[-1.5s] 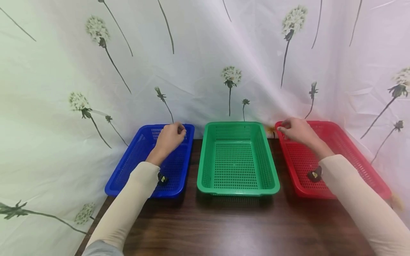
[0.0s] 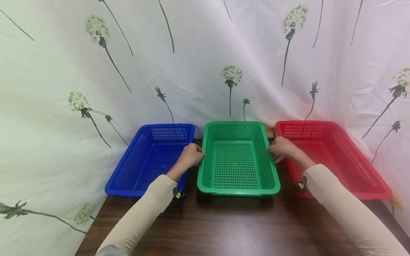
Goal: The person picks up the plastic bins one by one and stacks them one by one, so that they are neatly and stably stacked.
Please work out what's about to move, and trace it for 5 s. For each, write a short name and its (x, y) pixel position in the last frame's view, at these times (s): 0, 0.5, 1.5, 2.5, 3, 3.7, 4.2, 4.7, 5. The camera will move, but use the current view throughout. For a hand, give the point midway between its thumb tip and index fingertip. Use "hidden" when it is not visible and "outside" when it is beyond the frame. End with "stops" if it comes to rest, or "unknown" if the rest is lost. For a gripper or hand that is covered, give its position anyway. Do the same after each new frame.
green plastic basket: (236, 158) (236, 157) (227, 144) (199, 135) (182, 133) (161, 137) (152, 141) (151, 147) (153, 153)
left hand: (196, 156) (196, 154) (183, 137) (153, 132) (137, 129) (115, 134) (107, 137) (106, 144) (109, 149)
right hand: (260, 151) (260, 151) (254, 136) (228, 127) (211, 125) (188, 131) (177, 136) (175, 144) (177, 148)

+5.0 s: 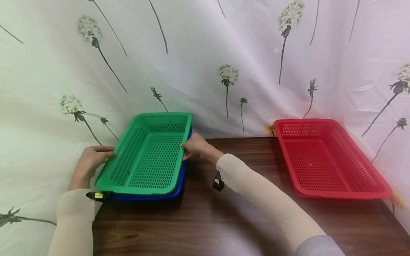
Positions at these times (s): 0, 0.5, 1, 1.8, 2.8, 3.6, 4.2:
green plastic basket: (149, 154) (152, 159) (152, 162) (163, 161) (190, 159) (214, 158) (223, 156)
blue plastic basket: (147, 197) (147, 197) (147, 197) (150, 205) (178, 202) (209, 196) (220, 196)
left hand: (106, 150) (109, 158) (111, 159) (123, 159) (149, 158) (173, 156) (182, 155)
right hand: (173, 149) (175, 153) (176, 155) (188, 149) (215, 151) (238, 148) (246, 149)

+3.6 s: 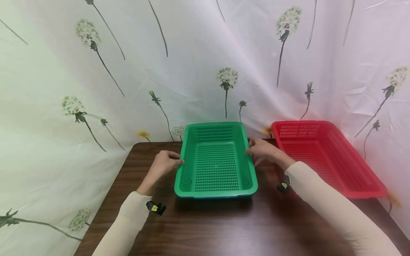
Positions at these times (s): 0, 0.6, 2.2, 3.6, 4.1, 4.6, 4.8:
green plastic basket: (215, 160) (225, 159) (220, 169) stops
blue plastic basket: (217, 198) (227, 197) (231, 198) stops
red plastic basket: (322, 159) (322, 159) (322, 159) hidden (319, 153) (310, 142) (306, 138)
left hand: (173, 159) (182, 158) (270, 146) unknown

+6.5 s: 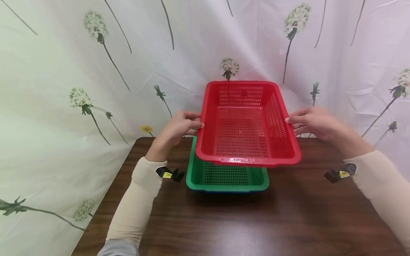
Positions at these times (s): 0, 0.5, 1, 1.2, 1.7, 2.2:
red plastic basket: (245, 123) (234, 130) (229, 137) (229, 140) (228, 148) (228, 152)
left hand: (197, 120) (186, 128) (182, 136) (183, 139) (183, 146) (185, 151)
right hand: (276, 119) (263, 127) (257, 135) (257, 138) (255, 146) (253, 151)

